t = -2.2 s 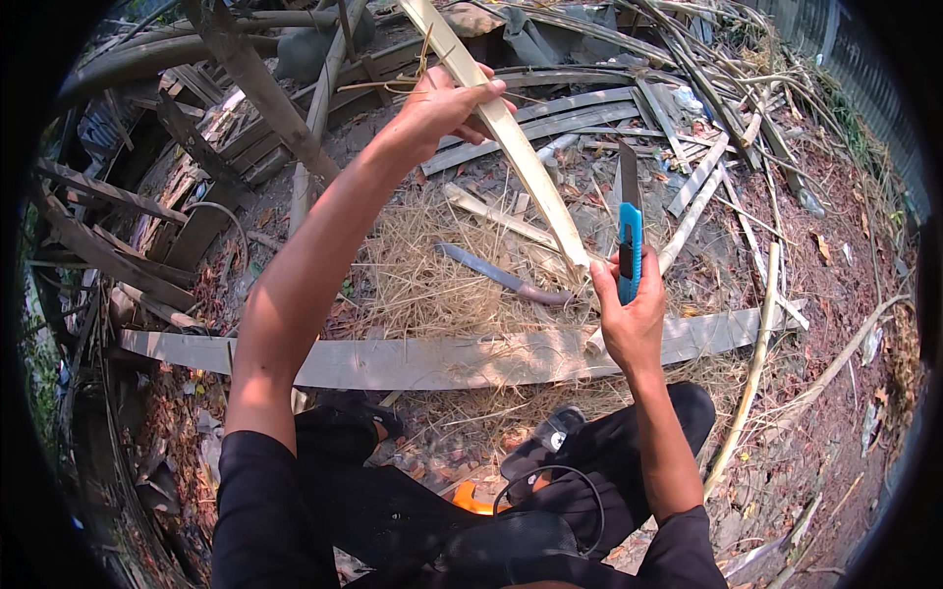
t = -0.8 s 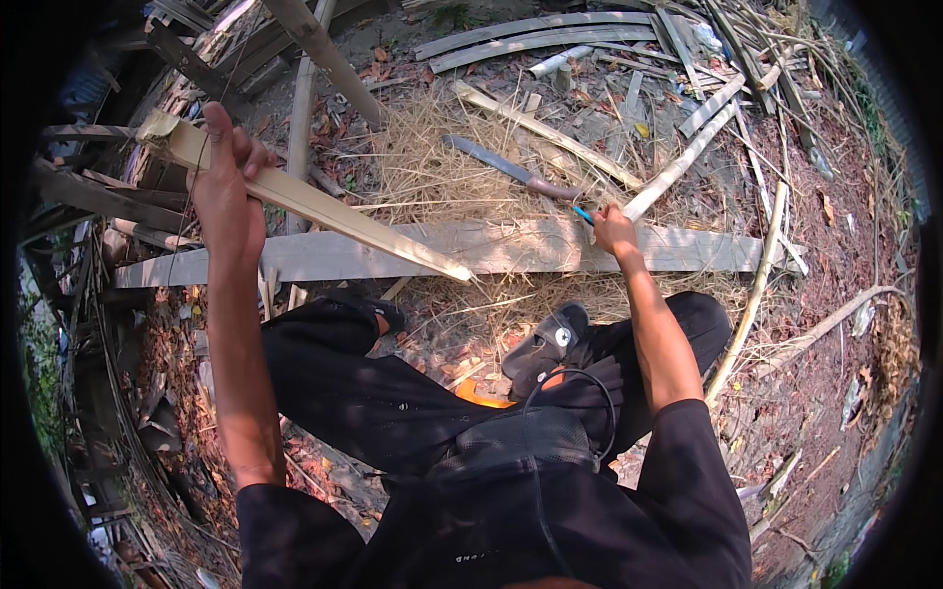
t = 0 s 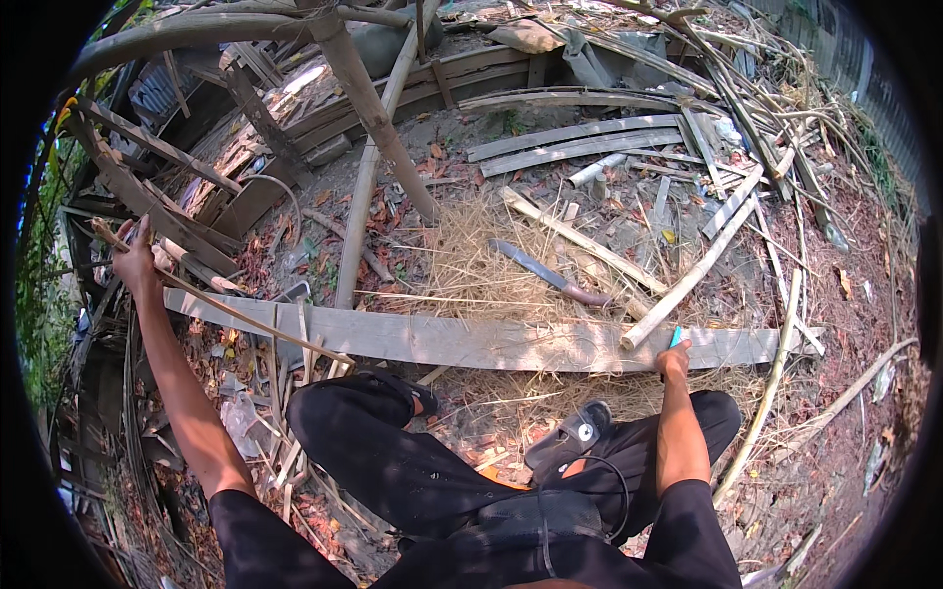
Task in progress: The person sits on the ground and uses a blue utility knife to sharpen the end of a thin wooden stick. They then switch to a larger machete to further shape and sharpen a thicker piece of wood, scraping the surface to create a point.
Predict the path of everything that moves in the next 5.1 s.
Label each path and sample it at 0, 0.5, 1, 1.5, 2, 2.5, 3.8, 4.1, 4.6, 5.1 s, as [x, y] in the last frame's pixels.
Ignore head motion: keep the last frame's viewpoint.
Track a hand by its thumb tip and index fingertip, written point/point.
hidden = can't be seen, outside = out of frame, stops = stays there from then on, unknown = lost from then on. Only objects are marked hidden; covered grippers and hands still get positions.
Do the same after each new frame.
pale split bamboo strip: [221, 306] [137, 328] [210, 285] [324, 340] [305, 331] [322, 346] [313, 353] [313, 355] stops
machete with wooden handle: [548, 275] [548, 275] [551, 270] [548, 266] [530, 317] [532, 303] [480, 347] [536, 255] [493, 359] [518, 284]
left hand: [144, 218]/[136, 221] [138, 346]/[132, 323] [50, 385]/[69, 321] [197, 359]/[246, 335] [205, 340]/[250, 334] [216, 353]/[271, 343] [209, 363]/[260, 354] [206, 368]/[257, 356] [219, 365]/[261, 357] [210, 366]/[259, 365]
right hand: [666, 356]/[688, 344] [661, 348]/[693, 343] [598, 300]/[602, 290] [593, 300]/[595, 284] [562, 353]/[574, 366] [566, 385]/[579, 395] [515, 397]/[532, 403] [490, 350]/[500, 362] [525, 409]/[535, 412] [510, 375]/[521, 384]

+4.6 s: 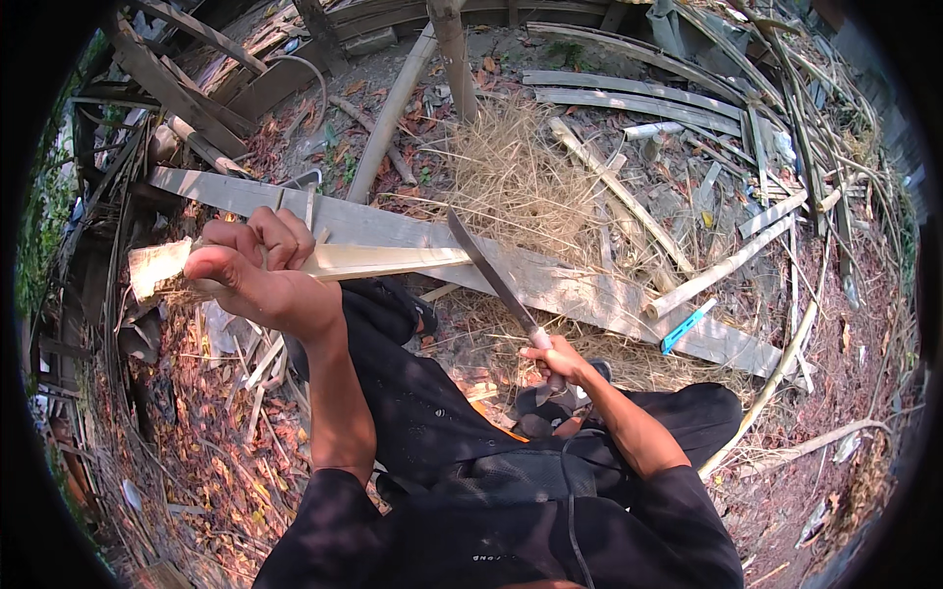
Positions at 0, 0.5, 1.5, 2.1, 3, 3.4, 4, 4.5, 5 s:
pale split bamboo strip: [324, 262] [322, 267] [329, 262] [317, 273] [306, 272] [312, 269] [314, 235] [328, 260] [315, 275]
machete with wooden handle: [504, 292] [561, 217] [499, 301] [583, 187] [512, 218] [498, 308] [493, 275] [458, 231] [483, 293]
left hand: [187, 263]/[248, 254] [172, 265]/[244, 265] [182, 255]/[250, 254] [163, 265]/[224, 267] [160, 252]/[212, 264] [151, 266]/[213, 259] [222, 175]/[203, 194] [233, 208]/[214, 242] [222, 235]/[215, 263]
right hand: [524, 352]/[532, 357] [525, 314]/[534, 326] [528, 360]/[537, 362] [514, 312]/[524, 321] [511, 330]/[522, 335] [519, 366]/[540, 367] [504, 344]/[518, 349] [497, 335]/[507, 334] [520, 353]/[527, 350]

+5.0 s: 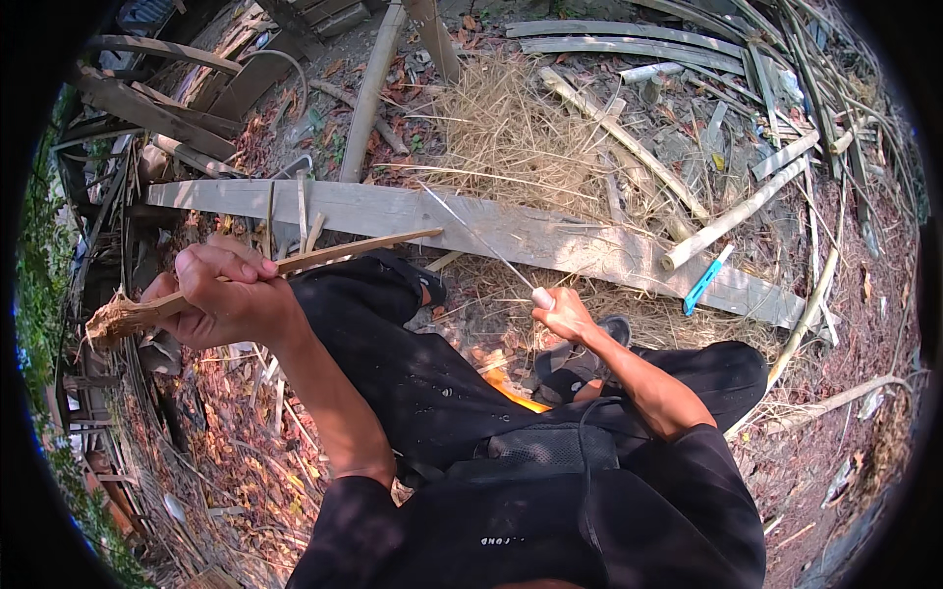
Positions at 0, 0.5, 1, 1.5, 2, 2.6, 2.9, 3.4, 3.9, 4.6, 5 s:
pale split bamboo strip: [287, 265] [299, 250] [303, 249] [278, 229] [321, 239] [331, 226] [361, 150] [485, 170] [552, 236] [531, 273] [433, 301]
machete with wooden handle: [494, 253] [492, 255] [505, 255] [506, 240] [498, 256] [506, 263] [509, 174] [531, 131] [645, 133] [599, 183] [563, 174]
left hand: [185, 245]/[185, 273] [199, 236]/[172, 240] [206, 248]/[191, 269] [150, 260]/[182, 186] [159, 316]/[237, 229] [167, 288]/[245, 200] [332, 92]/[368, 82] [446, 13]/[467, 47] [501, 302]/[488, 174] [443, 410]/[510, 334] [268, 448]/[357, 343]
right hand: [537, 313]/[545, 310] [523, 313]/[534, 309] [534, 316]/[543, 320] [543, 300]/[552, 299] [530, 313]/[535, 317] [535, 324]/[541, 326] [519, 279]/[521, 276] [511, 247]/[512, 243] [573, 196]/[577, 209] [538, 237]/[542, 249] [526, 233]/[529, 261]

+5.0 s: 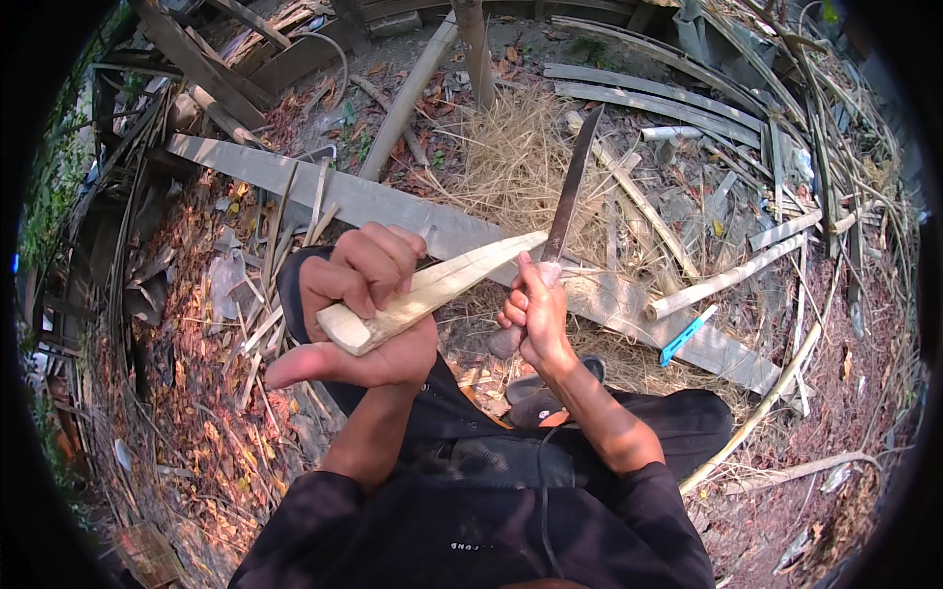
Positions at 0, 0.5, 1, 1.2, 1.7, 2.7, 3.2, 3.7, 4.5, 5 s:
pale split bamboo strip: [439, 283] [314, 220] [319, 209] [326, 206] [352, 196] [302, 207] [292, 231] [307, 191] [283, 223] [311, 180]
machete with wooden handle: [564, 211] [466, 225] [487, 256] [528, 180] [492, 266] [480, 256] [471, 271] [484, 233] [491, 287] [495, 225]
left hand: [262, 381]/[365, 307] [121, 220]/[150, 251] [166, 192]/[192, 210] [169, 173]/[195, 194] [180, 145]/[204, 180] [170, 167]/[186, 198] [152, 212]/[168, 240] [179, 141]/[189, 173] [149, 191]/[162, 208] [188, 114]/[198, 144]
right hand: [521, 258]/[519, 284] [484, 315]/[500, 315] [496, 307]/[512, 328] [508, 279]/[521, 296] [511, 327]/[524, 335] [507, 318]/[517, 323] [495, 340]/[504, 343] [514, 302]/[524, 306] [509, 358]/[527, 359] [518, 314]/[528, 318]

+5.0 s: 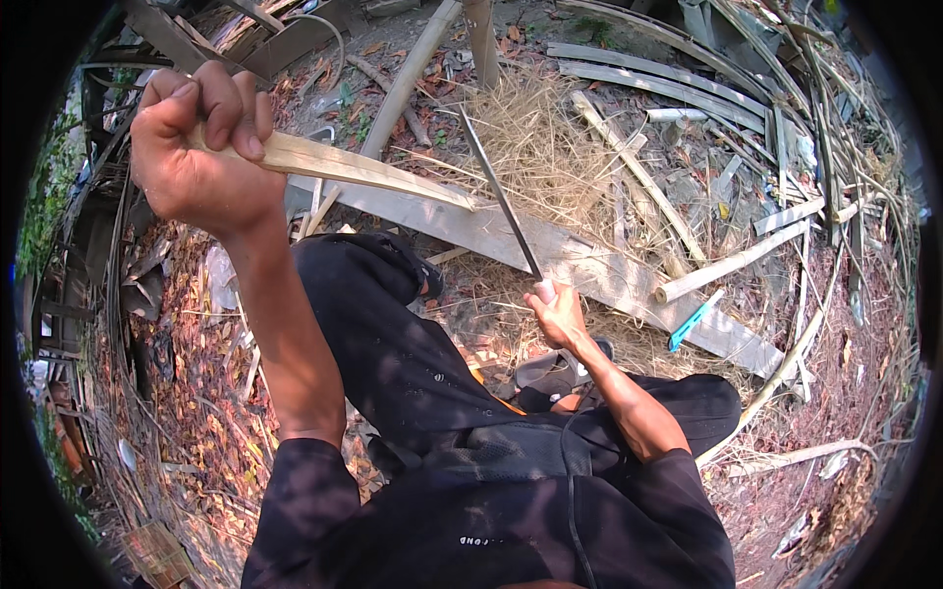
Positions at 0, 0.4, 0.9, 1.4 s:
pale split bamboo strip: [324, 162] [327, 174] [311, 194] [287, 212]
machete with wooden handle: [505, 206] [495, 263] [492, 238] [488, 270]
left hand: [181, 94]/[193, 128] [170, 118]/[184, 150] [153, 147]/[170, 156] [148, 157]/[159, 189]
right hand: [531, 297]/[540, 300] [532, 329]/[534, 328] [526, 310]/[534, 312] [532, 336]/[540, 340]

